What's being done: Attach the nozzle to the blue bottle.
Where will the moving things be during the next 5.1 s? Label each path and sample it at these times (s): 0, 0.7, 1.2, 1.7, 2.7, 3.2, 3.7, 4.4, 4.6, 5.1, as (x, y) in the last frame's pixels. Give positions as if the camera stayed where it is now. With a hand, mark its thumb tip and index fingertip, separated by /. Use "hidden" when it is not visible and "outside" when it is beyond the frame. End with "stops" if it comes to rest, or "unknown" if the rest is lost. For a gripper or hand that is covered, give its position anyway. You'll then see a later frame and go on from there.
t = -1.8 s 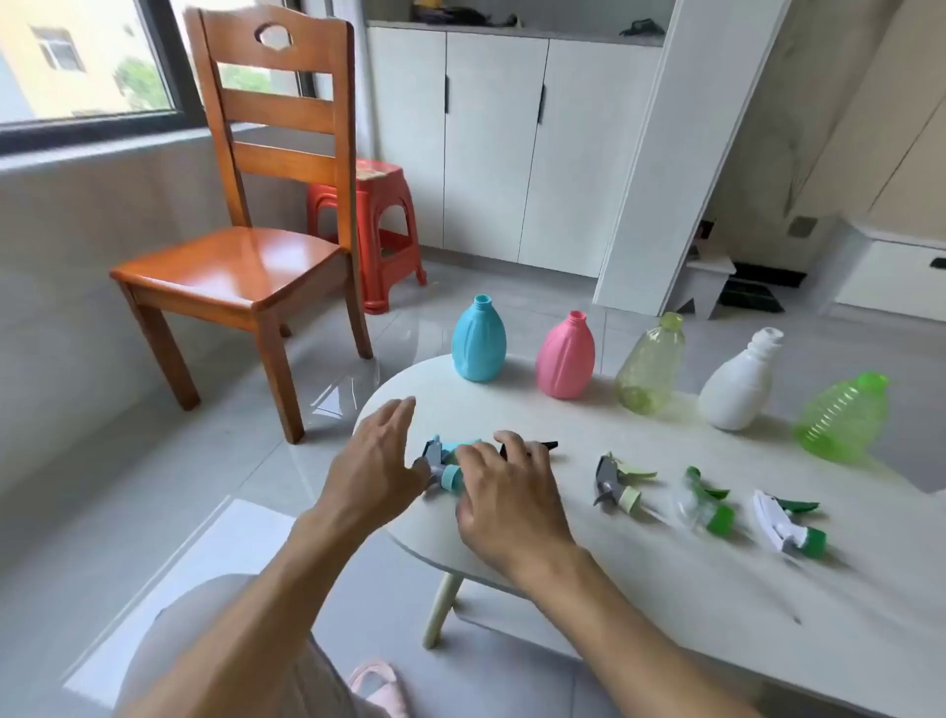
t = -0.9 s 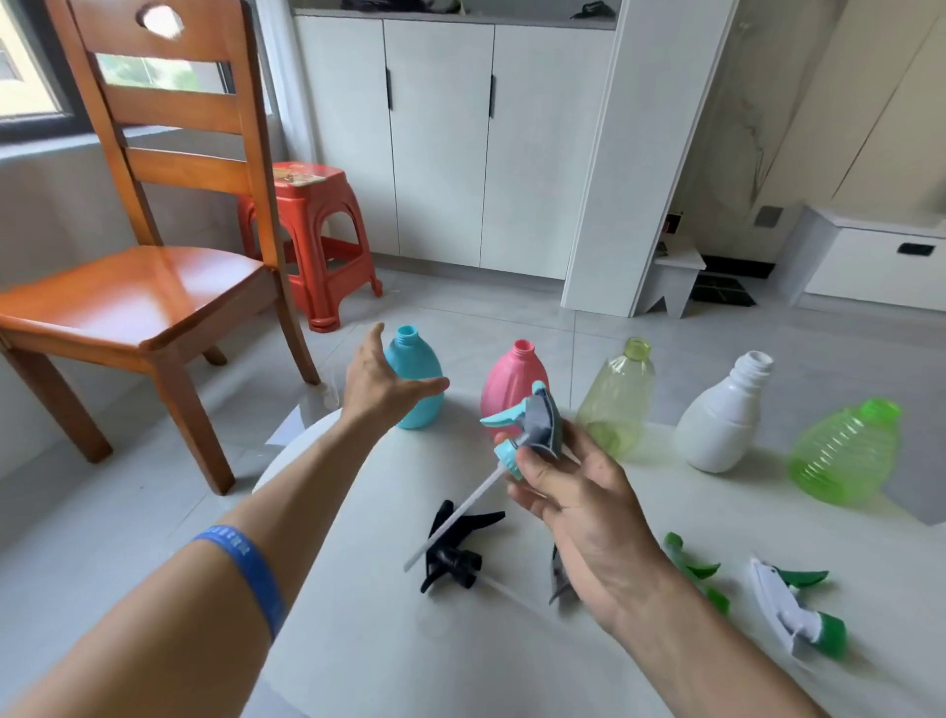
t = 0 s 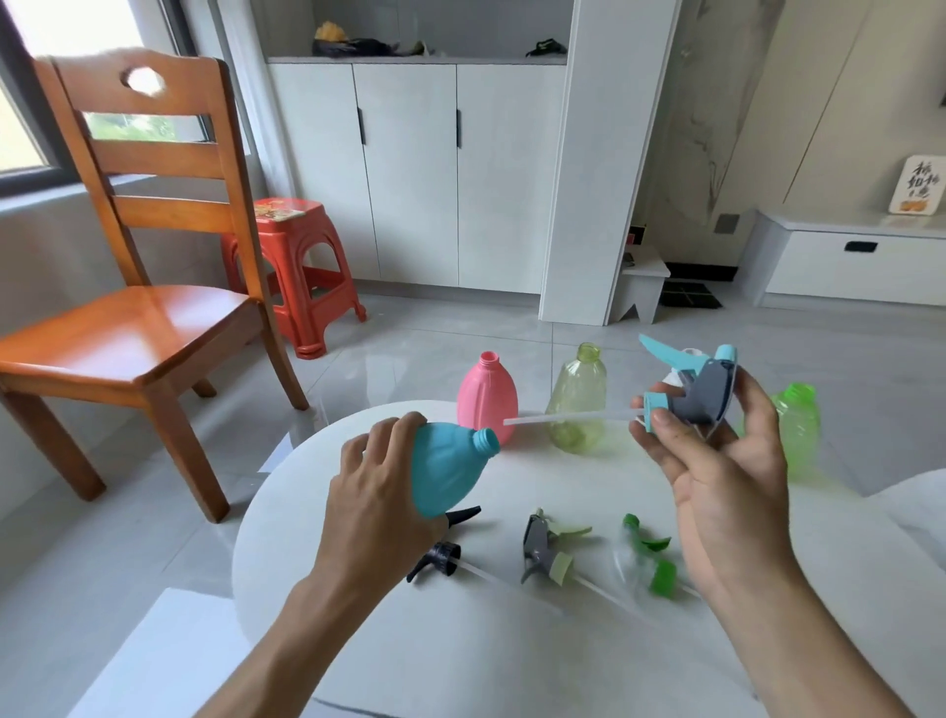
blue bottle: (440, 466) (524, 477) (541, 491) (556, 506) (556, 490) (513, 465) (515, 475) (528, 505) (526, 495) (545, 524)
gray and blue spray nozzle: (698, 388) (631, 414) (625, 404) (622, 399) (625, 397) (592, 405) (629, 479) (613, 469) (610, 460) (580, 418)
left hand: (432, 519)/(426, 427) (529, 534)/(521, 428) (555, 562)/(542, 447) (585, 576)/(559, 461) (589, 559)/(563, 454) (528, 527)/(507, 426) (493, 526)/(508, 427) (551, 564)/(525, 454) (547, 548)/(523, 449) (575, 573)/(558, 477)
right hand: (653, 418)/(702, 361) (595, 459)/(611, 392) (594, 456)/(608, 417) (593, 440)/(600, 429) (596, 429)/(575, 410) (642, 442)/(669, 428) (656, 479)/(611, 421) (597, 481)/(628, 485) (603, 473)/(597, 460) (587, 454)/(573, 453)

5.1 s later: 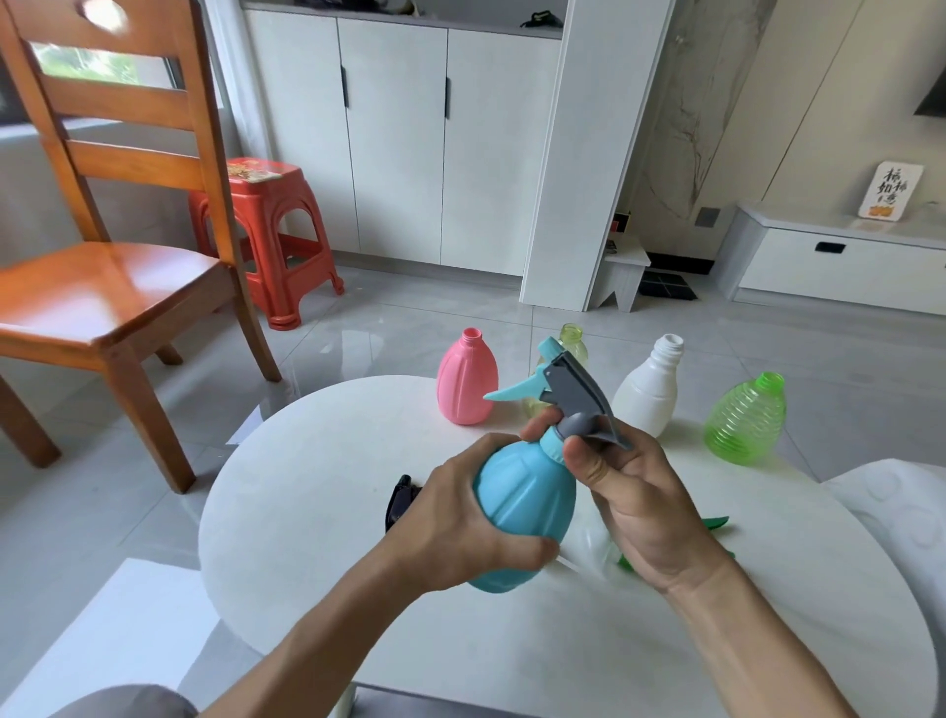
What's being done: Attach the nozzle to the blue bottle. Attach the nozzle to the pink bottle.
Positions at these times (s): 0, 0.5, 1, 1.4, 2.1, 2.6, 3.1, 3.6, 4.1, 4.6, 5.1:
blue bottle: (523, 500) (524, 492) (461, 433) (379, 373) stops
gray and blue spray nozzle: (568, 394) (578, 393) (484, 350) (377, 300) stops
pink bottle: (467, 379) (467, 379) (467, 379) (467, 379) (467, 379) (467, 379) (467, 379) (474, 386) (449, 443) (495, 437) (516, 435)
black spray nozzle: (401, 502) (401, 502) (401, 502) (401, 502) (407, 507) (452, 421) (679, 350) (681, 353) (645, 368) (735, 349) (618, 395)
left hand: (552, 548)/(539, 454) (554, 542)/(529, 448) (486, 467)/(445, 384) (395, 389)/(369, 338) (356, 463)/(328, 409) (378, 462)/(380, 433) (493, 387)/(445, 330) (492, 406)/(464, 354) (480, 491)/(441, 420) (486, 492)/(472, 398) (510, 493)/(493, 393)
right hand: (572, 432)/(556, 430) (560, 433)/(559, 439) (488, 440)/(503, 400) (483, 498)/(481, 475) (431, 516)/(424, 484) (460, 459)/(470, 415) (664, 377)/(667, 372) (660, 391)/(664, 369) (627, 400)/(633, 376) (698, 380)/(706, 353) (578, 428)/(582, 389)

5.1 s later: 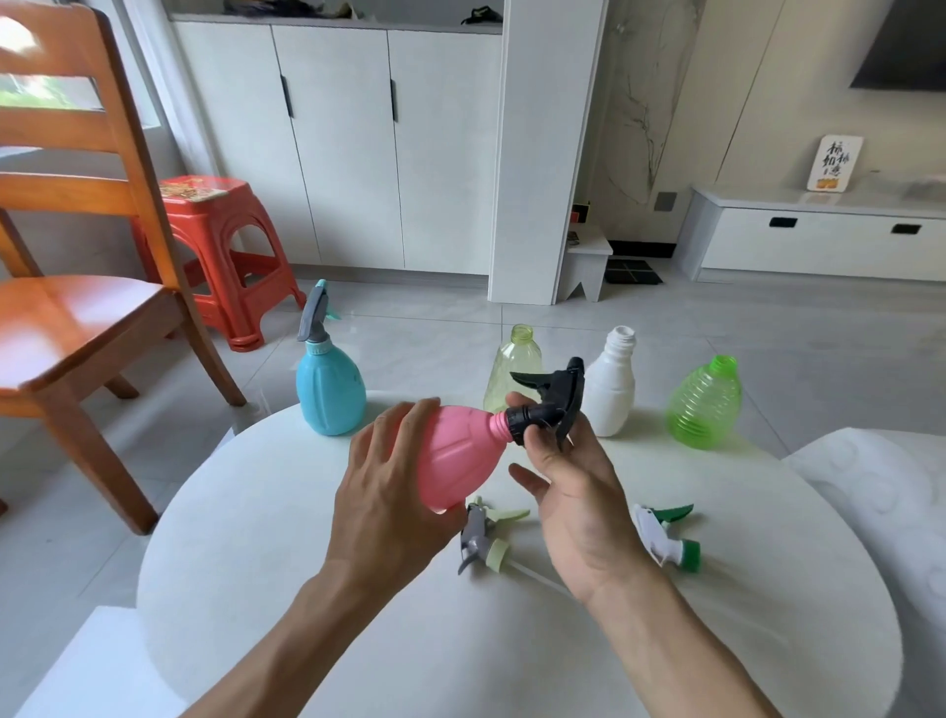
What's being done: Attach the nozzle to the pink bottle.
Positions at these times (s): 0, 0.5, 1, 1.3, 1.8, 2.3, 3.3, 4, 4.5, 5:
pink bottle: (457, 452) (441, 457) (446, 466) (451, 462) (454, 474) (438, 473) (438, 471) (484, 529) (485, 511) (482, 530)
black spray nozzle: (553, 401) (530, 416) (524, 465) (530, 481) (541, 517) (508, 462) (534, 479) (533, 423) (511, 395) (513, 410)
left hand: (463, 509)/(436, 408) (434, 517)/(424, 409) (426, 518)/(433, 415) (425, 511)/(436, 410) (424, 521)/(444, 424) (439, 524)/(435, 416) (428, 523)/(435, 419) (479, 586)/(499, 474) (519, 559)/(484, 454) (497, 577)/(506, 472)
right hand: (519, 439)/(523, 396) (493, 441)/(552, 382) (494, 493)/(499, 448) (498, 487)/(522, 452) (510, 455)/(504, 480) (530, 471)/(491, 444) (556, 479)/(513, 426) (534, 447)/(490, 437) (517, 430)/(492, 426) (512, 450)/(492, 442)

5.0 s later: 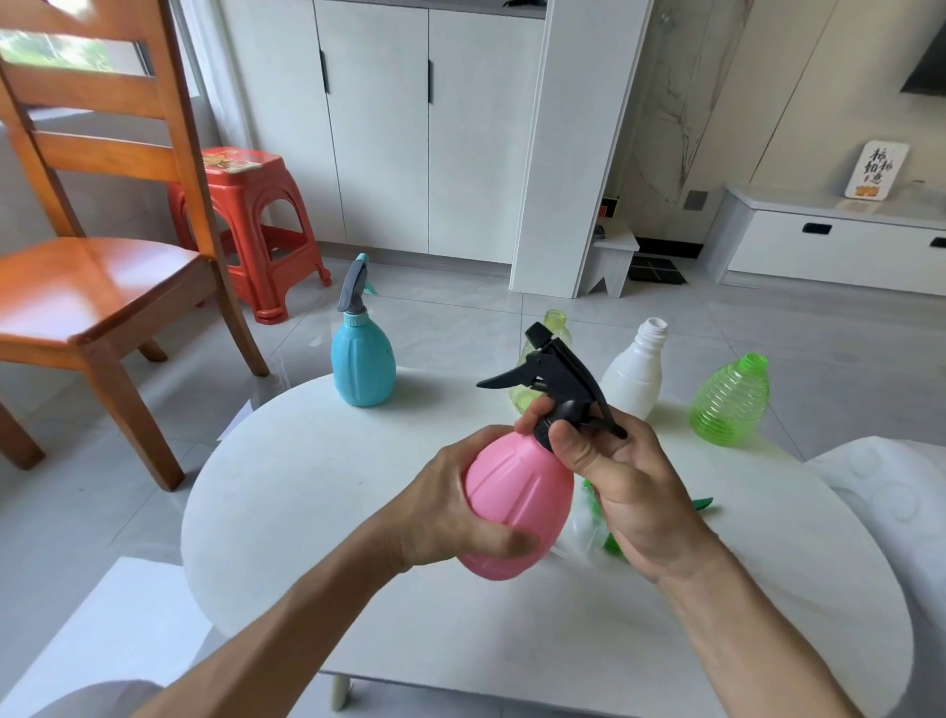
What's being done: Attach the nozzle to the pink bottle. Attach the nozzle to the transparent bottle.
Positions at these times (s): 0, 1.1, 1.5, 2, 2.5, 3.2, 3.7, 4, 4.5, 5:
pink bottle: (516, 499) (466, 414) (442, 374) (448, 372) (459, 369) stops
black spray nozzle: (560, 383) (492, 320) (455, 300) (462, 298) stops
transparent yellowish bottle: (541, 355) (541, 355) (541, 355) (541, 355) (541, 355) (538, 407) (497, 442) (479, 443) (453, 445) (476, 460)
gray and pale green spray nozzle: (504, 513) (504, 513) (504, 513) (504, 513) (504, 513) (504, 513) (504, 513) (495, 514) (682, 324) (748, 332)
left hand: (531, 542)/(541, 446) (433, 479)/(399, 378) (404, 480)/(401, 392) (415, 484)/(421, 402) (432, 480)/(439, 396) (521, 472)/(498, 353) (490, 491)/(480, 405) (462, 491)/(460, 405) (462, 485)/(440, 404) (482, 506)/(466, 420)
right hand: (557, 422)/(535, 415) (462, 363)/(472, 343) (438, 332)/(448, 320) (448, 330)/(454, 322) (481, 337)/(494, 316) (586, 373)/(590, 340) (569, 463)/(563, 450) (508, 524)/(507, 501) (684, 347)/(677, 342) (737, 354)/(729, 340)

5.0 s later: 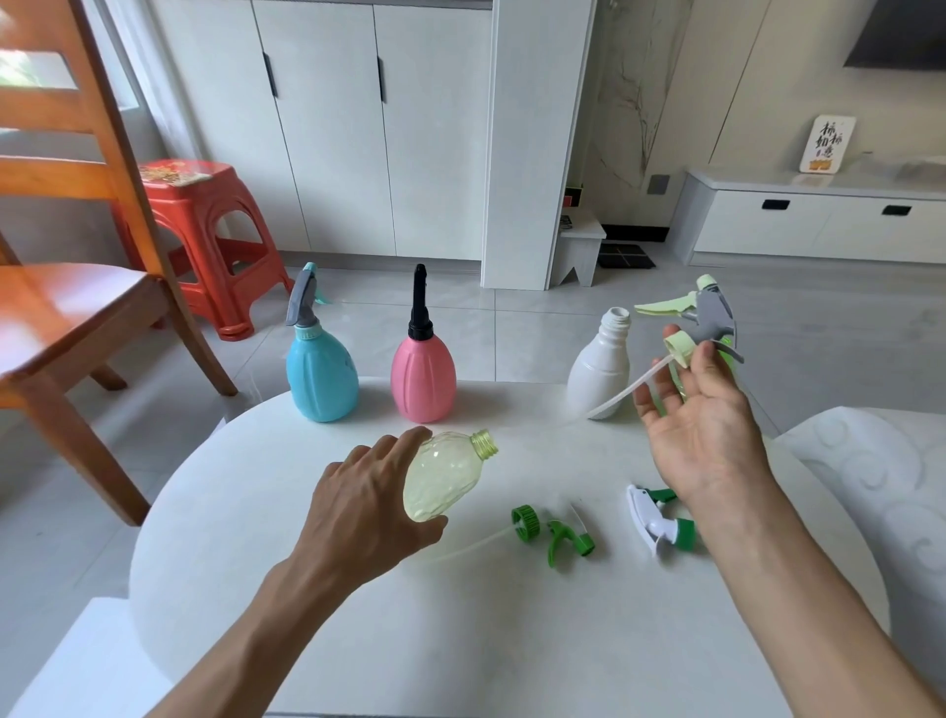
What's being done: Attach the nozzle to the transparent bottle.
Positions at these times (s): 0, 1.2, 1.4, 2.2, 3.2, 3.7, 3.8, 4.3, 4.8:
transparent yellowish bottle: (442, 471) (440, 462) (439, 463) (436, 470) (440, 479) (443, 484) (444, 484) (446, 492) (460, 554)
gray and pale green spray nozzle: (705, 317) (525, 386) (525, 387) (527, 442) (533, 467) (534, 479) (527, 486) (552, 474) (516, 381)
left hand: (449, 519)/(428, 430) (446, 511)/(428, 419) (445, 513)/(430, 420) (429, 518)/(429, 426) (424, 530)/(432, 438) (418, 531)/(435, 441) (418, 533)/(436, 442) (450, 546)/(455, 451) (483, 576)/(504, 526)
right hand: (696, 340)/(687, 326) (510, 425)/(527, 349) (511, 428)/(534, 342) (512, 472)/(515, 432) (493, 482)/(505, 424) (490, 470)/(498, 452) (488, 463)/(498, 458) (545, 403)/(511, 420) (512, 431)/(482, 421)

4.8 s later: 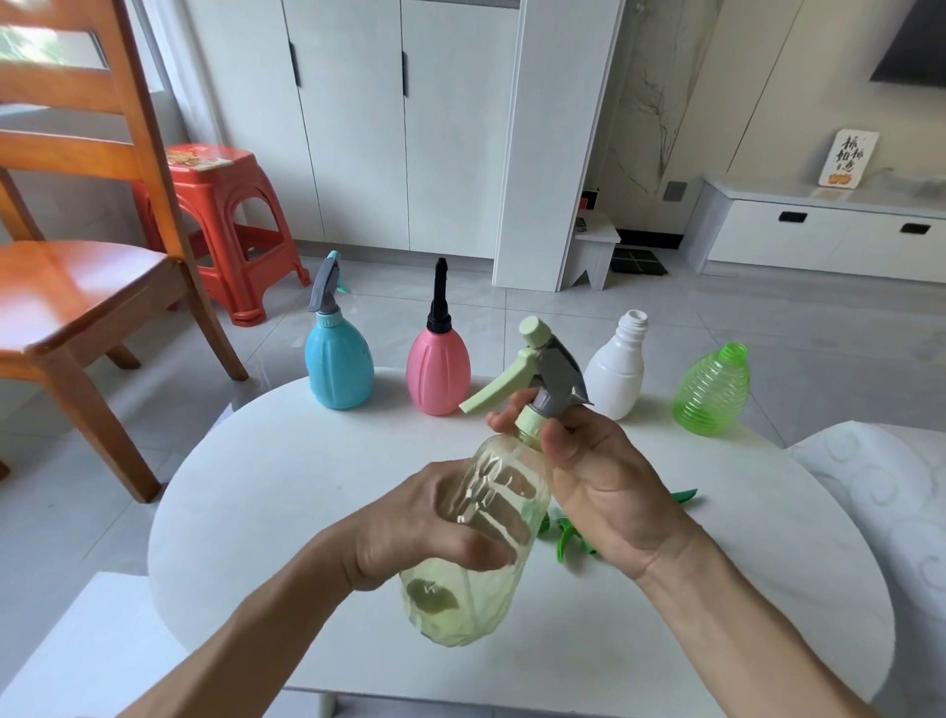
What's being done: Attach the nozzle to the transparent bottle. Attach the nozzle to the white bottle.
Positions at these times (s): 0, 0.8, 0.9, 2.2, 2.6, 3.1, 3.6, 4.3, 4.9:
transparent yellowish bottle: (479, 540) (514, 509) (511, 516) (554, 385) (534, 373) (539, 374) stops
gray and pale green spray nozzle: (544, 375) (552, 375) (562, 378) (595, 282) (545, 290) (559, 290) stops
white bottle: (615, 369) (615, 369) (615, 369) (615, 369) (615, 369) (615, 369) (604, 350) (649, 397) (488, 440)
left hand: (501, 563)/(519, 517) (557, 552)/(523, 458) (548, 561)/(538, 472) (539, 453)/(482, 383) (513, 423)/(478, 369) (517, 424)/(492, 382) (524, 420)/(500, 375) (563, 466)/(532, 384) (476, 495)/(469, 417)
right hand: (538, 423)/(507, 412) (538, 409)/(510, 402) (549, 403)/(508, 389) (556, 329)/(570, 316) (524, 327)/(541, 311) (523, 342)/(546, 327) (604, 344)/(630, 328) (656, 360)/(673, 344) (554, 507)/(531, 473)

